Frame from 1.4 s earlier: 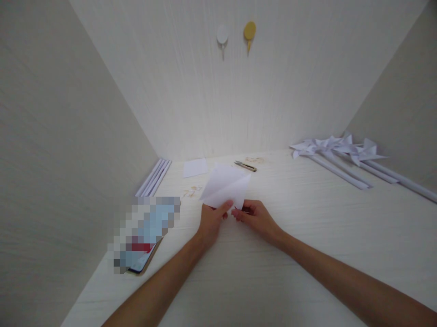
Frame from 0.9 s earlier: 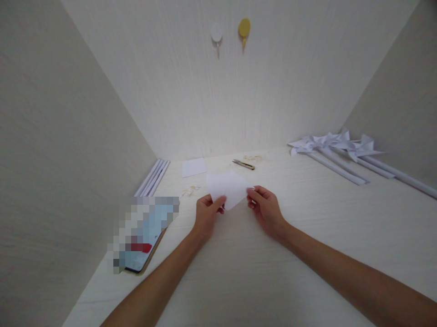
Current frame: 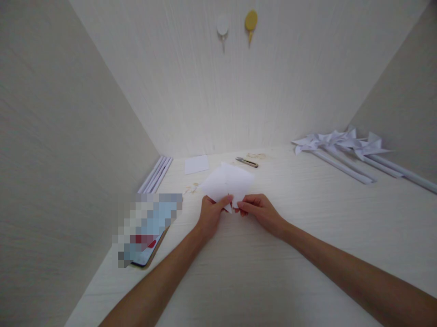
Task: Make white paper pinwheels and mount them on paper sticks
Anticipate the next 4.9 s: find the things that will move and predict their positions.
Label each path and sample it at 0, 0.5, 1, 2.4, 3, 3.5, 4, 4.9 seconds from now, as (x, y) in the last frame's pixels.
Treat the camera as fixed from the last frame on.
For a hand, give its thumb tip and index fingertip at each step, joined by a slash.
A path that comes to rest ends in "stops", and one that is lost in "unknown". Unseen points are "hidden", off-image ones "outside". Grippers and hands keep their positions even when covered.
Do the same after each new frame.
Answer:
left hand: (234, 196)/(232, 200) (234, 196)/(231, 196) (227, 192)/(223, 191) (236, 198)/(233, 196) (236, 198)/(234, 199) (236, 197)/(232, 200) (231, 193)/(227, 195) (225, 190)/(223, 192)
right hand: (236, 204)/(237, 212) (235, 205)/(237, 208) (235, 205)/(238, 208) (240, 196)/(246, 207) (235, 209)/(237, 210) (233, 207)/(234, 208) (234, 212)/(234, 214) (243, 195)/(245, 200)

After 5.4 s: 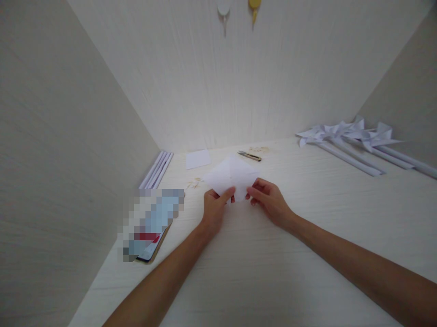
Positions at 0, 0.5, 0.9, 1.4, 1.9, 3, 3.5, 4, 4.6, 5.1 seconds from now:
white paper pinwheel sheet: (231, 177) (229, 179) (227, 179) (225, 179) (221, 177) (234, 182) (239, 184) (234, 181) (246, 190) (243, 195)
left hand: (236, 188)/(233, 198) (237, 190)/(233, 182) (235, 188)/(230, 179) (233, 187)/(227, 178) (229, 183)/(223, 175) (234, 187)/(231, 184) (242, 191)/(238, 188) (235, 186)/(227, 175) (237, 194)/(241, 190) (242, 196)/(239, 192)
right hand: (246, 188)/(249, 191) (241, 197)/(243, 205) (239, 202)/(240, 207) (238, 203)/(239, 207) (243, 198)/(240, 194) (244, 191)/(243, 193) (245, 190)/(246, 192) (241, 191)/(248, 182) (247, 190)/(246, 190) (244, 197)/(245, 196)

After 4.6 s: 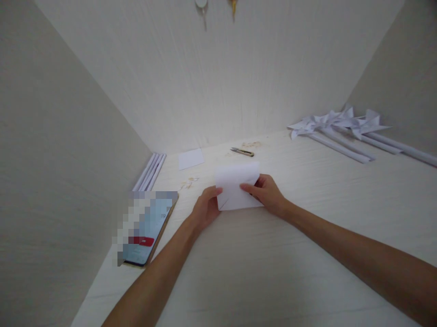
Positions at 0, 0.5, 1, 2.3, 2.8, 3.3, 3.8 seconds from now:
white paper pinwheel sheet: (238, 187) (235, 192) (235, 191) (220, 178) (221, 178) (224, 178) (225, 178)
left hand: (228, 191)/(233, 187) (235, 193)/(232, 189) (235, 194)/(232, 188) (226, 183)/(223, 179) (227, 184)/(226, 184) (230, 185)/(226, 177) (230, 186)/(225, 177)
right hand: (239, 187)/(239, 186) (236, 194)/(238, 193) (236, 194)/(238, 192) (230, 199)/(231, 198) (236, 184)/(233, 193) (234, 186)/(236, 195) (234, 187)/(240, 196)

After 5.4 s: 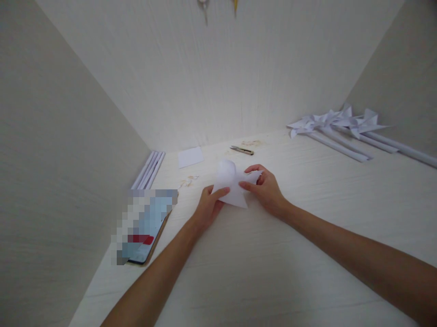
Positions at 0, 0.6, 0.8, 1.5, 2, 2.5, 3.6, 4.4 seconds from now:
white paper pinwheel sheet: (233, 183) (234, 191) stops
left hand: (232, 188)/(233, 185) (234, 192)/(232, 195) (235, 193)/(231, 195) (235, 190)/(231, 193) (236, 191)/(231, 192) (229, 189)/(227, 184) (232, 189)/(232, 189) (233, 190)/(233, 191)
right hand: (239, 184)/(246, 174) (239, 191)/(243, 179) (238, 192)/(243, 179) (238, 193)/(241, 179) stops

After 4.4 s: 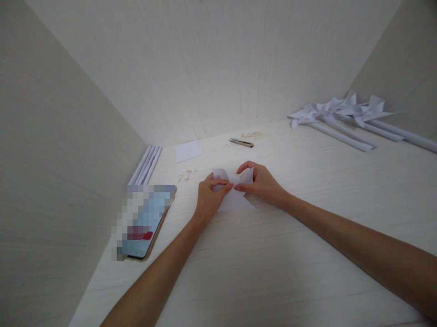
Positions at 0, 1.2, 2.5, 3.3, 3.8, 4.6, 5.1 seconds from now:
white paper pinwheel sheet: (233, 188) (226, 179) (226, 177) (228, 177) stops
left hand: (232, 184)/(232, 184) (224, 178)/(220, 175) (227, 177)/(223, 175) (230, 178)/(226, 174) (230, 179)/(226, 174) (230, 177)/(224, 173) (228, 177)/(222, 166)
right hand: (236, 188)/(239, 175) (243, 170)/(246, 162) (232, 181)/(231, 182) (232, 177)/(234, 183) (232, 178)/(235, 184) (232, 177)/(235, 180) (231, 180)/(230, 174)

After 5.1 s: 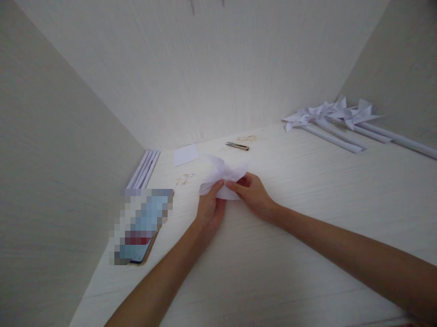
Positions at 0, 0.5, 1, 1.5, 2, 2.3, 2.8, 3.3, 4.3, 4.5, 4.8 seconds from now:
white paper pinwheel sheet: (224, 177) (234, 187) (235, 192) (224, 182) (219, 180) (223, 178) (224, 178) (225, 179) (229, 185) (230, 186) (231, 181)
left hand: (224, 180)/(218, 170) (223, 183)/(228, 184) (236, 196)/(234, 188) (221, 181)/(218, 175) (218, 180)/(217, 181) (222, 182)/(221, 184) (226, 183)/(224, 187) (226, 184)/(225, 187) (229, 192)/(227, 195) (229, 192)/(228, 197) (229, 187)/(230, 192)
right hand: (226, 183)/(226, 178) (232, 185)/(232, 183) (234, 196)/(234, 193) (240, 174)/(238, 160) (230, 188)/(231, 189) (229, 182)/(231, 185) (229, 180)/(230, 184) (229, 180)/(231, 184) (232, 190)/(230, 188) (233, 191)/(230, 189) (232, 186)/(229, 183)

